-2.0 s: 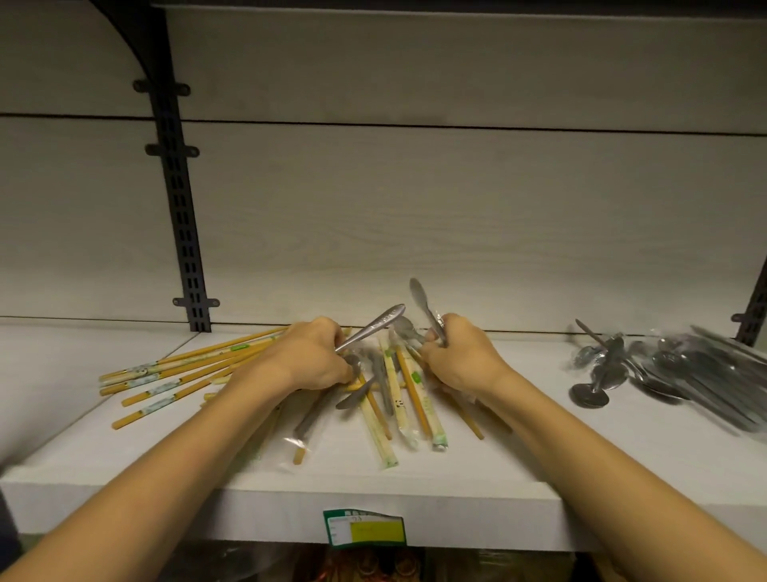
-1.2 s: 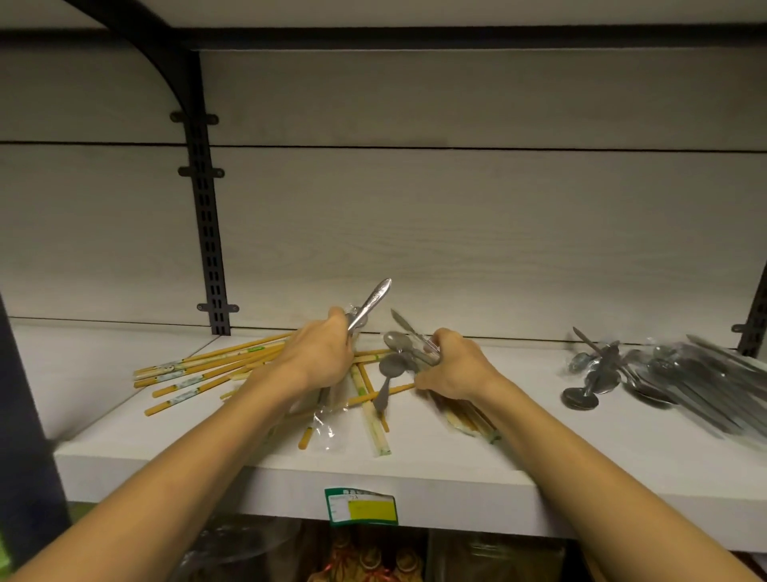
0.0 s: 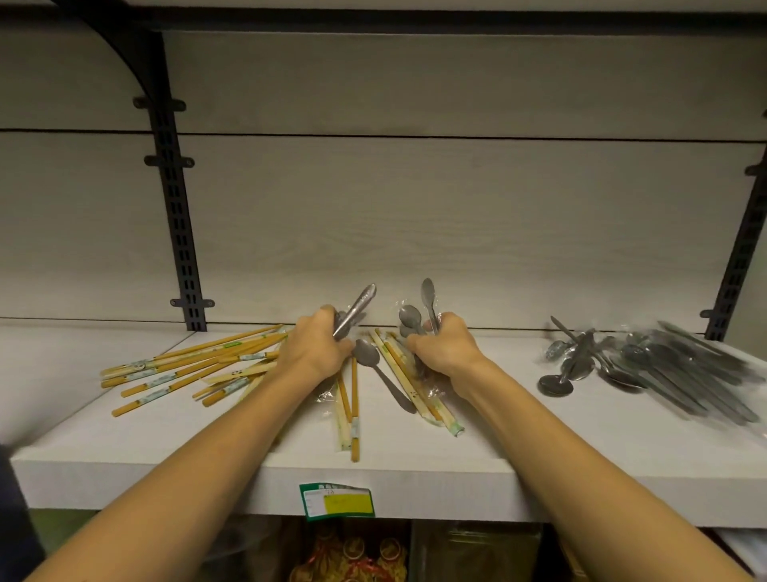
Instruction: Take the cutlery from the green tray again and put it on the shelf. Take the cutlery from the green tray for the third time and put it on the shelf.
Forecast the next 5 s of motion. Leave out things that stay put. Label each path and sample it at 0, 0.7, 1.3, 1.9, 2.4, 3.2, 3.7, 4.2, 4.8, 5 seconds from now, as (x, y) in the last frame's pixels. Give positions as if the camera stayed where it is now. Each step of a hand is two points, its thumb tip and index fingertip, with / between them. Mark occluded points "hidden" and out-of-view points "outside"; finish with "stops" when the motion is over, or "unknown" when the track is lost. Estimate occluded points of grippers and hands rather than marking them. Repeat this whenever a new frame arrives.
small bunch of wrapped metal spoons: (343, 326) (305, 319) (314, 312) (539, 304) (586, 347) hidden hidden hidden hidden hidden
large bunch of wrapped metal spoons: (424, 328) (392, 347) (403, 327) (692, 302) (675, 334) hidden hidden hidden hidden hidden
left hand: (353, 338)/(341, 325) (326, 331)/(312, 323) (336, 324)/(327, 315) (567, 324)/(546, 320) (632, 338)/(579, 314) (440, 376)/(409, 344) outside outside outside outside
right hand: (408, 335)/(420, 331) (386, 379)/(396, 354) (392, 345)/(404, 346) (669, 331)/(674, 320) (651, 333)/(658, 311) (522, 364)/(521, 319) outside outside outside outside

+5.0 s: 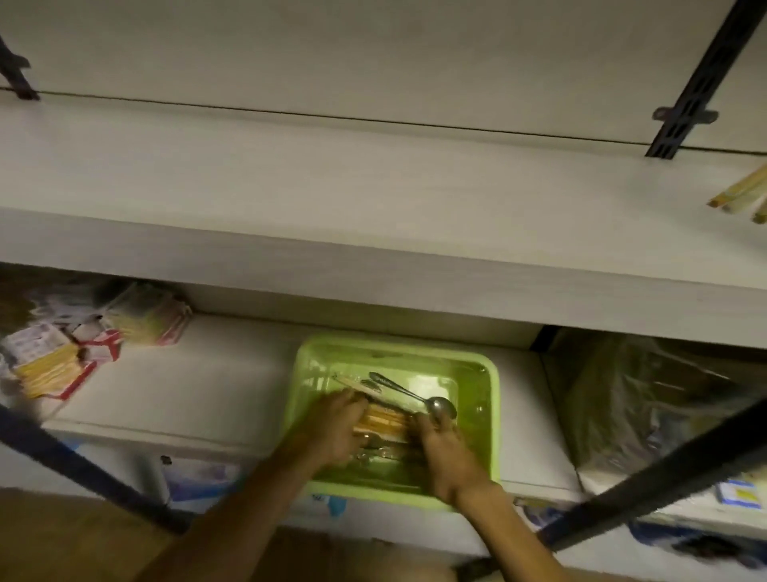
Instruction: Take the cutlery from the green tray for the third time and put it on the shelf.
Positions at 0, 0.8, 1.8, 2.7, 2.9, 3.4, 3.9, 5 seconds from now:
small bundle of chopsticks and spoons: (381, 445) (365, 443) (389, 441) (385, 438) (382, 426) (353, 383) (411, 427) hidden
large bundle of chopsticks and spoons: (393, 406) (385, 421) (392, 393) (390, 396) (386, 385) (414, 359) (517, 421) hidden
left hand: (370, 434)/(371, 407) (363, 448)/(368, 420) (365, 450)/(367, 441) (390, 449)/(374, 446) (387, 433)/(370, 425) (351, 374)/(354, 363) (404, 399)/(412, 388) outside
right hand: (421, 466)/(414, 413) (390, 442)/(397, 419) (397, 406)/(403, 397) (394, 409)/(398, 399) (395, 395)/(400, 388) (416, 373)/(426, 360) (517, 455)/(531, 443) unknown

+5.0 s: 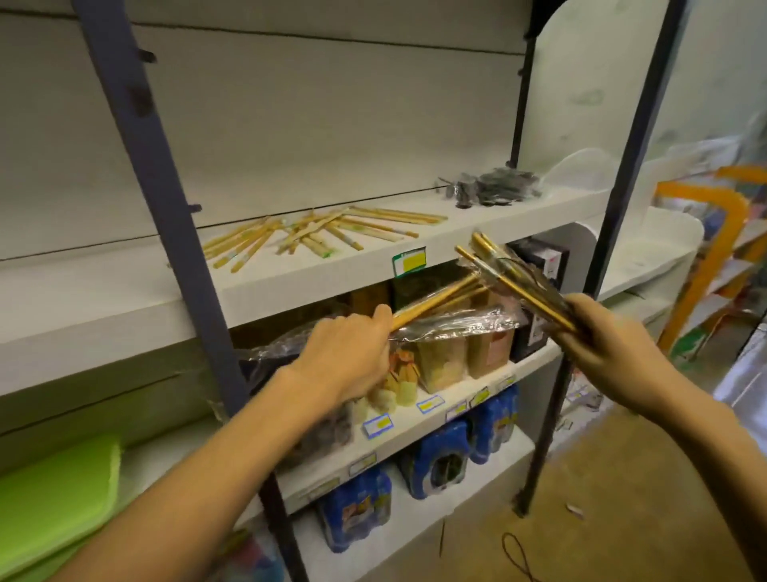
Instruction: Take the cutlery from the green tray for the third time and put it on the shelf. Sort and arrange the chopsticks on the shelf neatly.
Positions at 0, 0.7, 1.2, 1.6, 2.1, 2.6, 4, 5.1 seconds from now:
small bundle of chopsticks and spoons: (405, 320) (335, 191) (318, 214) (322, 217) (328, 213) (328, 202) (468, 192) hidden
large bundle of chopsticks and spoons: (537, 294) (435, 164) (389, 205) (381, 214) (387, 215) (385, 203) (498, 171) hidden
left hand: (391, 330)/(388, 318) (329, 191)/(322, 193) (336, 218)/(311, 199) (345, 223)/(328, 215) (344, 207)/(333, 206) (334, 195)/(323, 191) (484, 197)/(467, 191) (325, 221)/(278, 238)
right hand: (549, 335)/(544, 321) (434, 176)/(435, 177) (381, 206)/(377, 196) (374, 207)/(372, 207) (394, 193)/(378, 188) (380, 211)/(387, 208) (497, 175)/(492, 159) (392, 229)/(364, 221)

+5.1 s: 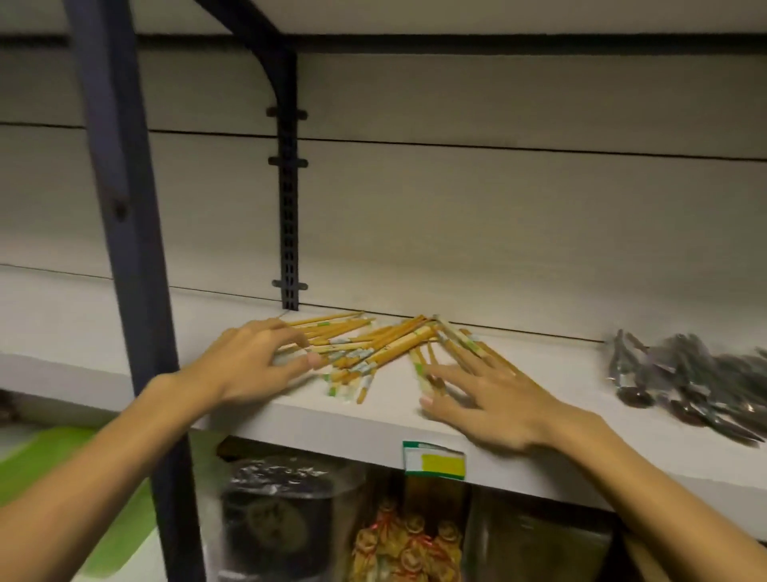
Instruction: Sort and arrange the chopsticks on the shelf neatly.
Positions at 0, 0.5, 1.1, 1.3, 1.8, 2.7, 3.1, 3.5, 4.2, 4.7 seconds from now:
pile of wooden chopsticks: (383, 350) (388, 353) (391, 355) (395, 356) (386, 358) (395, 371) (387, 374) (388, 372) stops
small bunch of wooden chopsticks: hidden hidden hidden hidden hidden hidden (378, 348) (381, 347) (417, 302) (484, 263)
left hand: (323, 354)/(312, 346) (313, 335)/(302, 323) (324, 331)/(310, 319) (318, 336)/(300, 328) (335, 340)/(334, 341) (367, 344)/(377, 347) (357, 346)/(375, 344) (356, 346)/(376, 348) (362, 342)/(372, 350) (374, 351)/(376, 356)
right hand: (424, 398)/(422, 362) (382, 359)/(398, 339) (398, 374)/(407, 347) (416, 372)/(437, 340) (401, 357)/(406, 341) (406, 358)/(387, 327) (389, 371)/(373, 352) (386, 358)/(377, 355) (417, 304)/(407, 301) (476, 248)/(467, 252)

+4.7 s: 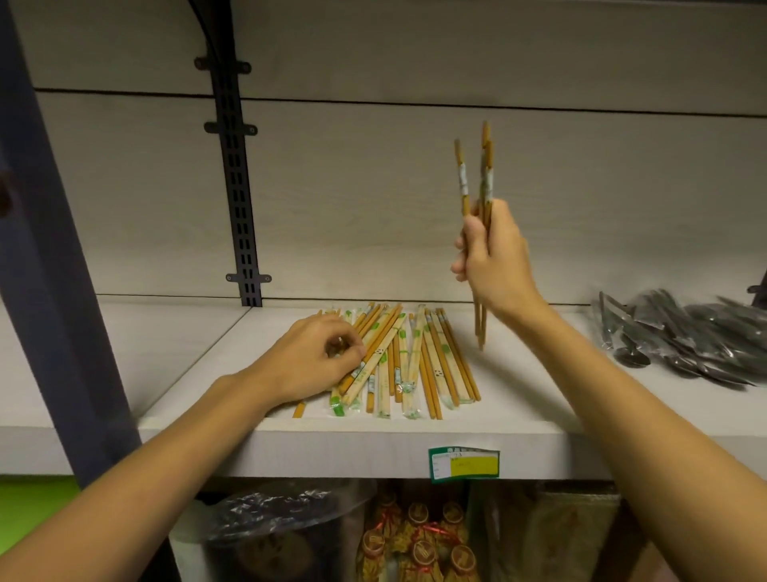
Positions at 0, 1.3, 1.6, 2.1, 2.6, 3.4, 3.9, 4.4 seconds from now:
small bunch of wooden chopsticks: (481, 234) (463, 366) hidden hidden hidden hidden hidden hidden
wooden chopstick with pale label: hidden hidden (530, 344) (546, 336) stops
pair of wooden chopsticks: hidden hidden hidden hidden hidden (392, 345) (414, 358) (419, 351)
left hand: (367, 346)/(369, 350) (360, 354)/(359, 349) (353, 351)/(368, 344) (356, 359)/(364, 350) (365, 368)/(360, 367) (378, 368)/(348, 385) (393, 369)/(362, 380) (388, 354)/(354, 380)
right hand: (473, 218)/(463, 223) (393, 361)/(391, 359) (396, 364)/(397, 366) (385, 370)/(394, 354) (383, 370)/(406, 367) (398, 361)/(395, 366) (422, 365)/(421, 383) (425, 368)/(403, 358)

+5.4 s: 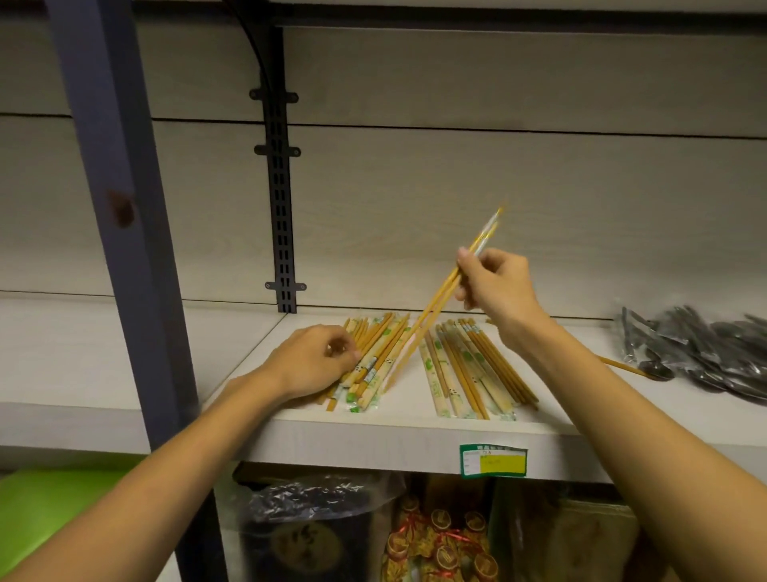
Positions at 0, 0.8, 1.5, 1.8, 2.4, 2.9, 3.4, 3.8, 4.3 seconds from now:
pair of wooden chopsticks: (446, 292) (407, 370) (423, 387) (423, 387) hidden hidden hidden hidden hidden
wooden chopstick with pale label: hidden (376, 363) (396, 370) (399, 367) (417, 344) (416, 348) (414, 342) (421, 342) (427, 317)
wooden chopstick with pale label: hidden (358, 351) (358, 351) (357, 348) (352, 346) (358, 352) (369, 335) (402, 339) (395, 324)
left hand: (363, 352)/(361, 352) (361, 350)/(359, 350) (370, 361)/(352, 352) (361, 362)/(348, 351) (351, 350)/(345, 344) (358, 369)/(354, 350) (369, 337)/(368, 332) (413, 325)/(413, 325) (413, 304)/(417, 314)
right hand: (462, 250)/(458, 275) (398, 315)/(396, 311) (373, 371)/(383, 365) (376, 370)/(382, 361) (405, 350)/(411, 363) (410, 337)/(395, 362) (408, 348)/(388, 325) (425, 331)/(408, 310) (419, 325)/(395, 307)

